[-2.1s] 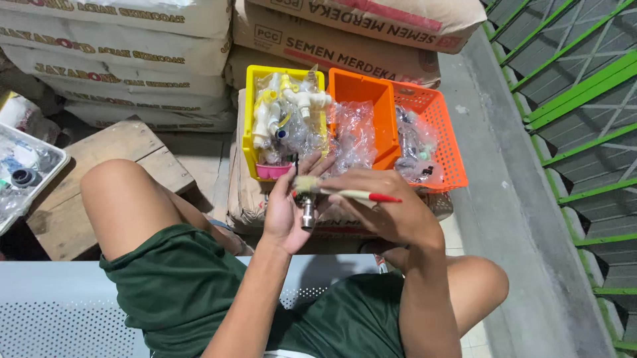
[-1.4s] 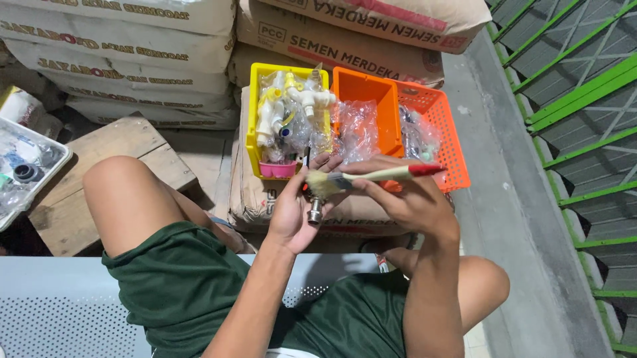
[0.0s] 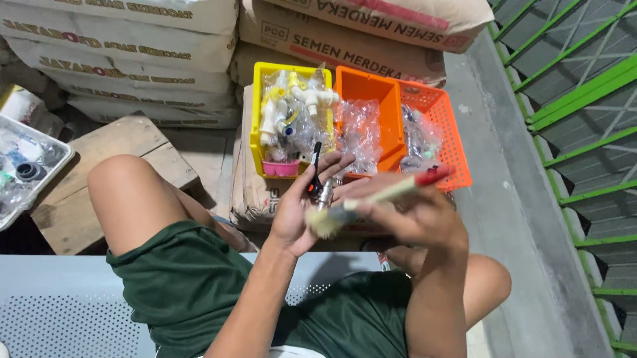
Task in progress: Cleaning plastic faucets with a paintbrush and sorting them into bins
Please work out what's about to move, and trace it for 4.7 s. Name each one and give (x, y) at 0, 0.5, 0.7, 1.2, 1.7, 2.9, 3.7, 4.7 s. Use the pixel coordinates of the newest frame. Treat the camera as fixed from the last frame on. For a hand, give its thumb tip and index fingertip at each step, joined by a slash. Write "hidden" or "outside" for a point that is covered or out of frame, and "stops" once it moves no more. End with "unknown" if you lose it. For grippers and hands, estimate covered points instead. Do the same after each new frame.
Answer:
paintbrush with red-tipped cream handle: (376, 200) (370, 208) (387, 176) (407, 177) (420, 168) (414, 177) (390, 177) (410, 182)
chrome faucet with black lever: (321, 187) (322, 190) (315, 198) (314, 192) (329, 182) (314, 183) (322, 190) (325, 190)
left hand: (314, 166)/(337, 156) (315, 169)/(341, 158) (314, 165)/(342, 153) (303, 150)/(337, 149) (344, 195)/(323, 130) (306, 160)/(323, 184) (311, 154)/(319, 202) (315, 163)/(329, 202)
right hand: (355, 209)/(343, 201) (347, 215)/(334, 207) (375, 182)/(362, 171) (382, 174)/(366, 162) (389, 160)/(385, 141) (382, 171)/(372, 156) (367, 172)/(355, 156) (378, 178)/(370, 163)

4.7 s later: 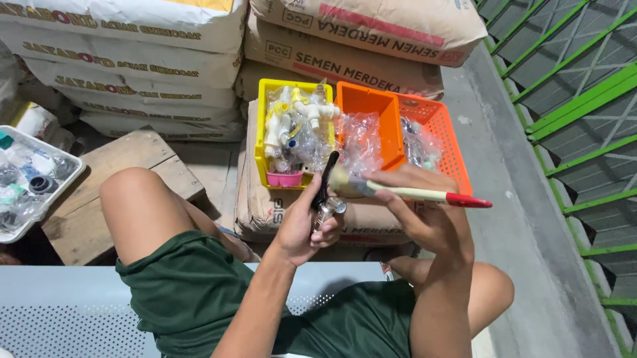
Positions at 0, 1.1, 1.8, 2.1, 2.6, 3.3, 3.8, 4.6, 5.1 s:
paintbrush with red-tipped cream handle: (406, 193) (389, 195) (387, 182) (390, 187) (394, 181) (422, 169) (421, 141) (411, 116) (389, 129)
chrome faucet with black lever: (325, 201) (324, 207) (325, 200) (324, 200) (323, 199) (320, 190) (330, 152) (334, 96) (338, 94)
left hand: (316, 175)/(329, 212) (314, 179)/(337, 198) (314, 171)/(339, 203) (313, 170)/(345, 193) (312, 163)/(336, 207) (313, 179)/(320, 179) (324, 140)/(341, 147) (333, 76)/(343, 80) (331, 82)/(341, 83)
right hand: (375, 189)/(368, 175) (364, 194)/(349, 180) (367, 181)/(355, 173) (369, 184)/(360, 171) (378, 184)/(369, 163) (399, 174)/(383, 173) (401, 132)/(393, 125) (412, 113)/(403, 109) (406, 121)/(382, 122)

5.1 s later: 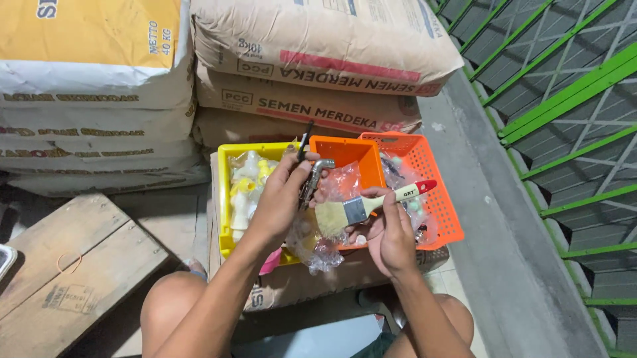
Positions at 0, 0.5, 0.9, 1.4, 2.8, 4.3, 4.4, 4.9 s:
paintbrush with red-tipped cream handle: (374, 204) (382, 199) (423, 221) (423, 254) (415, 274) (462, 256) (436, 251) (432, 243)
chrome faucet with black lever: (312, 173) (315, 174) (317, 185) (315, 185) (318, 197) (313, 188) (312, 188) (323, 194)
left hand: (302, 162)/(314, 158) (322, 184)/(325, 164) (318, 180)/(325, 174) (311, 176)/(322, 182) (318, 175)/(317, 172) (301, 171)/(320, 174) (303, 172)/(323, 180) (315, 179)/(332, 188)
right hand: (392, 195)/(365, 194) (372, 195)/(360, 186) (378, 197)/(379, 183) (370, 200)/(370, 185) (361, 214)/(359, 201) (367, 202)/(363, 191) (360, 205)/(357, 195) (367, 216)/(359, 207)

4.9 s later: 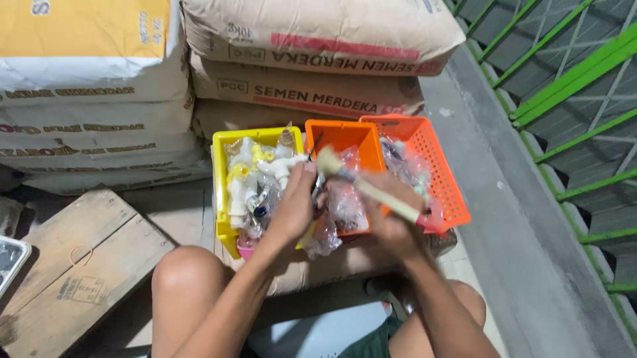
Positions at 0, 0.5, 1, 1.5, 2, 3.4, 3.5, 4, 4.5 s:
paintbrush with red-tipped cream handle: (373, 191) (410, 175) (380, 193) (379, 177) (362, 197) stops
chrome faucet with black lever: (317, 179) (325, 178) (312, 179) (271, 152) (272, 156) (310, 161) (308, 157) (308, 155) (360, 179)
small clear plastic bag: (344, 197) (344, 197) (344, 197) (344, 197) (336, 187) (372, 164) (372, 165) (366, 178) (353, 172)
left hand: (309, 164)/(326, 173) (316, 164)/(334, 177) (317, 178)/(301, 203) (263, 145)/(290, 142) (265, 147)/(292, 145) (301, 158)/(319, 162) (302, 153)/(314, 160) (313, 157)/(314, 154) (355, 202)/(360, 167)
right hand: (360, 199)/(352, 189) (409, 169)/(396, 161) (377, 187)/(370, 174) (365, 177)/(380, 191) (345, 218)/(341, 204) (410, 160)/(399, 158) (407, 160)/(395, 155) (358, 171)/(374, 146) (356, 178)/(349, 160)

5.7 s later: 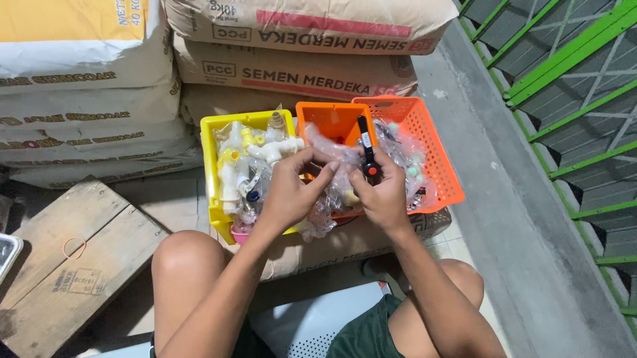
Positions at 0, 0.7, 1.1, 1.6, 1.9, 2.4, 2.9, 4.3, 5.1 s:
chrome faucet with black lever: (369, 164) (364, 168) (379, 162) (366, 160) (354, 167) (352, 150) (342, 162) (350, 164) (353, 179)
small clear plastic bag: (333, 154) (333, 146) (339, 145) (300, 125) (312, 105) (325, 124) (323, 154) (345, 164) (352, 192)
left hand: (337, 162)/(335, 157) (339, 166)/(330, 149) (332, 157)/(313, 130) (292, 133)/(283, 145) (318, 153)/(317, 145) (348, 174)/(350, 166) (347, 164)/(345, 162) (349, 172)/(341, 134) (349, 161)/(359, 169)
right hand: (351, 167)/(351, 151) (332, 178)/(340, 168) (359, 160)/(357, 158) (368, 174)/(369, 147) (365, 176)/(353, 160) (358, 168)/(353, 161) (358, 172)/(363, 145) (368, 162)/(365, 145) (376, 160)/(364, 171)

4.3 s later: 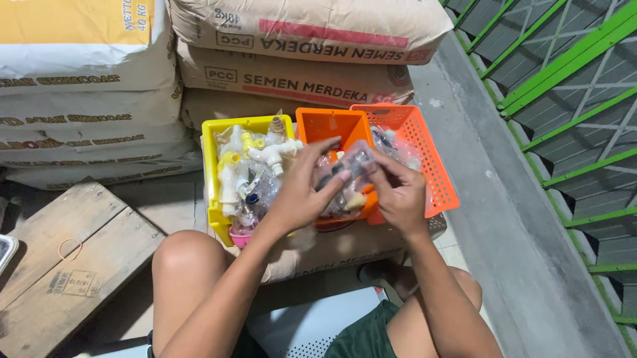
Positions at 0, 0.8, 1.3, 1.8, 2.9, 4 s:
chrome faucet with black lever: (348, 169) (352, 183) (348, 186) (345, 197) (354, 204) (432, 137)
small clear plastic bag: (344, 169) (351, 196) (346, 198) (342, 212) (352, 212) (426, 139)
left hand: (348, 177)/(340, 140) (348, 166)/(358, 173) (345, 159)/(351, 180) (347, 177)/(359, 169) (342, 171)/(339, 165) (319, 149)/(319, 144)
right hand: (366, 167)/(364, 150) (374, 165)/(363, 175) (358, 173)/(340, 148) (355, 174)/(346, 148) (352, 188)/(352, 160) (453, 144)/(462, 138)

